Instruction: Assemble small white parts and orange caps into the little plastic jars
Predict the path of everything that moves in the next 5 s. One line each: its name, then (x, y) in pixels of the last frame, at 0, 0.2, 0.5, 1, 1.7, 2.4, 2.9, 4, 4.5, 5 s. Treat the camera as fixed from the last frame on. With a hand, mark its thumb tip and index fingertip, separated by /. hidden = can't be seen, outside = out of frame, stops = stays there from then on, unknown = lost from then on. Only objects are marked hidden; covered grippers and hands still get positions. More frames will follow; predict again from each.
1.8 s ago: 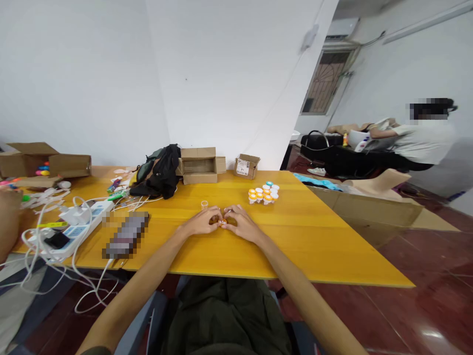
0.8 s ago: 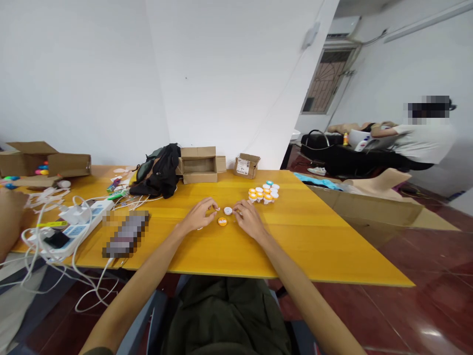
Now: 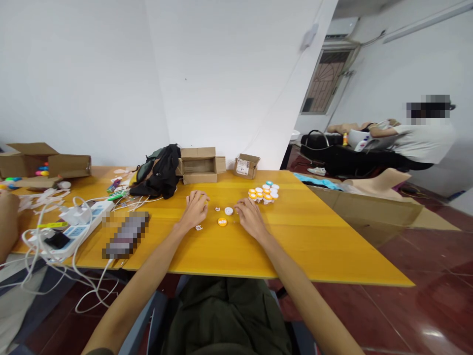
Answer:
small white and pink part: hidden (241, 214) (239, 214) (240, 212) (236, 212) (232, 211) (233, 212) (231, 210) (233, 211) (235, 211)
left hand: (203, 207)/(211, 203) (203, 207)/(210, 203) (203, 206)/(209, 202) (202, 202)/(207, 200) (221, 218)/(223, 214) (222, 225)/(226, 221) stops
right hand: (237, 209)/(231, 210) (244, 206)/(240, 208) (237, 212)/(238, 215) (239, 212)/(237, 215) (232, 212)/(227, 215) (233, 214)/(231, 216) (235, 220)/(232, 225) (230, 216)/(225, 219) (229, 215)/(226, 220) (235, 219)/(231, 221)

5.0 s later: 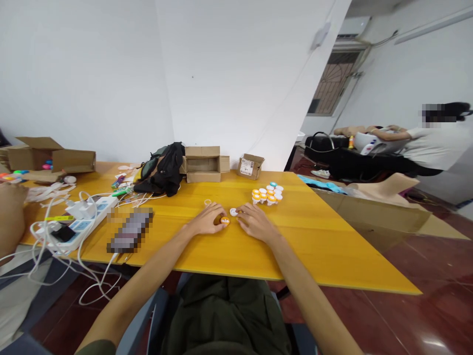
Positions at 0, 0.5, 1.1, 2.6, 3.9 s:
right hand: (238, 218)/(233, 220) (236, 217)/(229, 219) (236, 217)/(230, 219) (226, 219)/(223, 223) (227, 216)/(224, 220)

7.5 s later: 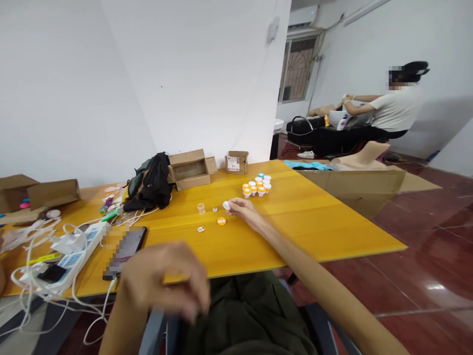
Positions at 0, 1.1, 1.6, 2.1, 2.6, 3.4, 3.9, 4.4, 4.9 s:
orange and white cap: (221, 221) (222, 220) hidden hidden hidden hidden hidden (221, 212) (221, 209)
small white plastic jar: (226, 205) (222, 215) (221, 219) (222, 220) (222, 219) (222, 218) (221, 217) (220, 213) (220, 209)
right hand: (227, 204)/(226, 206) (219, 215)/(220, 220) (217, 221)/(218, 224) (219, 223)/(217, 221) (219, 224)/(217, 221) (221, 228)/(219, 216) (220, 227)/(220, 216) (218, 218)/(220, 210) (218, 214)/(218, 209)

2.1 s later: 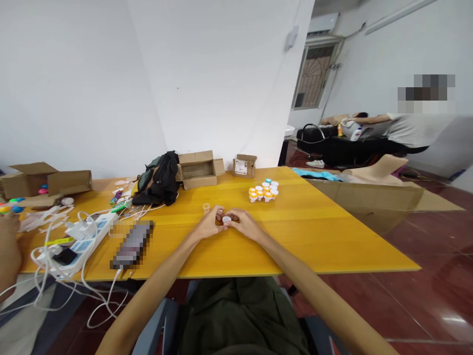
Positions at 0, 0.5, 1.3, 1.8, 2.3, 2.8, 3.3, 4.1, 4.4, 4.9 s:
small white plastic jar: (227, 221) (227, 220) (227, 220) (226, 219) (226, 214) (226, 210) (225, 211) (227, 213) (227, 213) (226, 218)
left hand: (227, 228)/(225, 213) (228, 230)/(225, 214) (230, 222)/(227, 219) (230, 221)/(227, 220) (228, 217)/(226, 213) (226, 212)/(225, 209) (227, 213)/(226, 210) (227, 218)/(228, 211) (228, 217)/(229, 210) (227, 222)/(230, 216)
right hand: (224, 224)/(222, 221) (224, 225)/(221, 222) (225, 229)/(224, 217) (224, 228)/(225, 217) (223, 219)/(226, 211) (224, 215)/(224, 210) (225, 216)/(221, 210) (228, 213)/(225, 213) (228, 213)/(227, 211) (235, 204)/(235, 203)

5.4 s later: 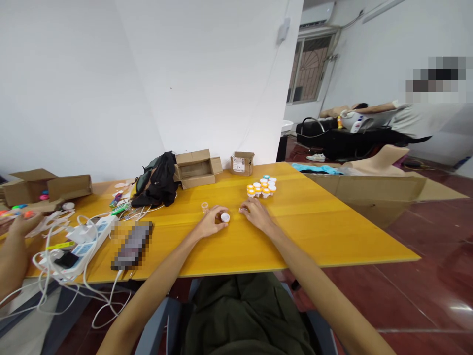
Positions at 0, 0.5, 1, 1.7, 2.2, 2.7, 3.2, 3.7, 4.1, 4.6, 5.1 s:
small white and pink part: (241, 210) (239, 209) (236, 209) (229, 209) (225, 210) stops
left hand: (226, 225)/(229, 213) (207, 211)/(216, 205) (214, 213)/(221, 216) (222, 208)/(224, 205) (226, 212)/(225, 209) stops
right hand: (239, 210)/(239, 211) (238, 209)/(237, 210) (235, 209)/(230, 209) (228, 210)/(226, 207) (225, 211)/(225, 209) stops

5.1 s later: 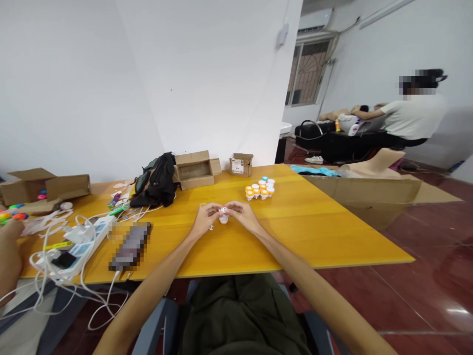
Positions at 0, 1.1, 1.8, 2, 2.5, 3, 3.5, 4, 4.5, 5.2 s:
small white and pink part: (224, 210) (224, 210) (224, 210) (223, 208) (213, 202) (216, 204) (221, 208) stops
small white and pink part: (222, 210) (222, 210) (222, 210) (222, 208) (211, 203) (215, 204) (219, 208) stops
small white and pink part: (211, 228) (211, 228) (211, 228) (211, 228) (216, 221) (221, 214) (224, 208) stops
left hand: (225, 213)/(223, 211) (226, 214)/(224, 211) (226, 214)/(223, 211) (224, 209)/(220, 209) (213, 200)/(212, 204) (215, 202)/(215, 206) (223, 210)/(222, 209) stops
right hand: (223, 211)/(223, 210) (222, 212)/(224, 210) (222, 212)/(224, 211) (222, 210)/(223, 210) (213, 232)/(206, 233) (220, 216)/(217, 219) (222, 210)/(223, 212) (222, 210)/(225, 213) (222, 211)/(222, 213) (225, 209)/(219, 210)

